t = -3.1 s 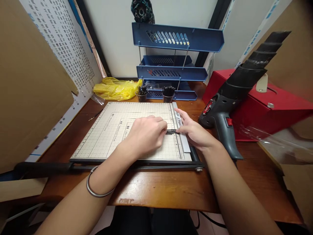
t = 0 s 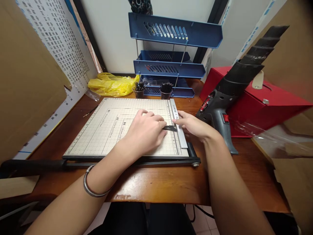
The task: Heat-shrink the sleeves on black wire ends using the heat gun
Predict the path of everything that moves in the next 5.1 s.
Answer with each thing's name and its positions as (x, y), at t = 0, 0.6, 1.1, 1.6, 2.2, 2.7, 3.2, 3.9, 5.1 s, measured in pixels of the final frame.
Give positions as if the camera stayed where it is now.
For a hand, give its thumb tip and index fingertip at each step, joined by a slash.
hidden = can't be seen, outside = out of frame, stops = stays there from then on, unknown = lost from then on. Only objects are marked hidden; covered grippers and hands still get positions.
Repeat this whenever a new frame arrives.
left hand: (167, 130)/(164, 128) (174, 133)/(168, 132) (171, 133)/(166, 132) (171, 133)/(166, 131) (179, 140)/(168, 133) (176, 134)/(165, 130) (175, 135)/(165, 132) (174, 135)/(167, 130) (175, 135)/(170, 128)
right hand: (172, 121)/(168, 116) (173, 128)/(166, 114) (170, 128)/(167, 115) (172, 130)/(167, 114) (176, 127)/(169, 117) stops

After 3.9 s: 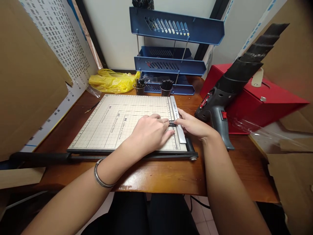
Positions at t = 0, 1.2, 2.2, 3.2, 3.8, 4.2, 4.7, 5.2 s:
left hand: (173, 130)/(166, 126) (174, 131)/(170, 124) (169, 127)/(167, 121) (167, 124)/(166, 124) (168, 125)/(167, 127) stops

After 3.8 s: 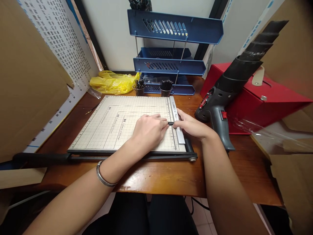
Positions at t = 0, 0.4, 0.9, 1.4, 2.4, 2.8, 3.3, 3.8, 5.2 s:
bunch of short black wires: (170, 123) (170, 123) (170, 123) (170, 124) (168, 123) (169, 123) (167, 122) (167, 123) (162, 123)
left hand: (167, 125)/(167, 127) (167, 125)/(166, 128) (168, 125)/(167, 127) (168, 125)/(167, 127) (166, 125)/(165, 124) (166, 124)/(166, 127) (165, 123)/(165, 123) (163, 124)/(163, 126) (161, 132)/(157, 119)
right hand: (173, 127)/(167, 113) (172, 123)/(167, 113) (172, 124)/(167, 113) (172, 123)/(167, 113) (170, 123)/(166, 112) (171, 123)/(166, 111) (170, 124)/(166, 111) (169, 122)/(166, 110) (169, 118)/(170, 115)

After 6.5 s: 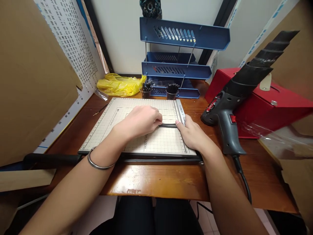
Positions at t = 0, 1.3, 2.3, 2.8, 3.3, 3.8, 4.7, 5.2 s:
left hand: (159, 121)/(159, 124) (169, 123)/(167, 129) unknown

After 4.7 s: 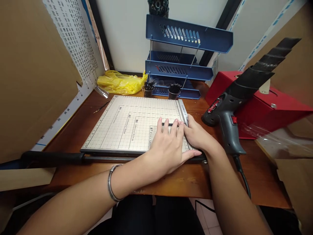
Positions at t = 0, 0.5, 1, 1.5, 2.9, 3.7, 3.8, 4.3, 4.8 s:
bunch of short black wires: (170, 124) (168, 125) (177, 124) (177, 124) (173, 124) stops
left hand: (202, 152)/(182, 122) (198, 149)/(180, 122) (198, 154)/(176, 123) (201, 164)/(176, 124) (201, 170)/(177, 123) (200, 166)/(177, 123) stops

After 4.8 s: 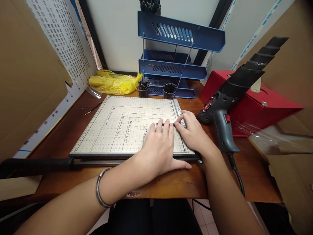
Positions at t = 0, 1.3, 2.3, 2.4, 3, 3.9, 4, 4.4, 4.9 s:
left hand: (196, 167)/(172, 124) (192, 166)/(171, 123) (195, 166)/(172, 123) (196, 165)/(172, 123) (193, 165)/(170, 124) (186, 167)/(170, 124) (186, 167)/(169, 124) (184, 168)/(168, 124) (196, 167)/(171, 123)

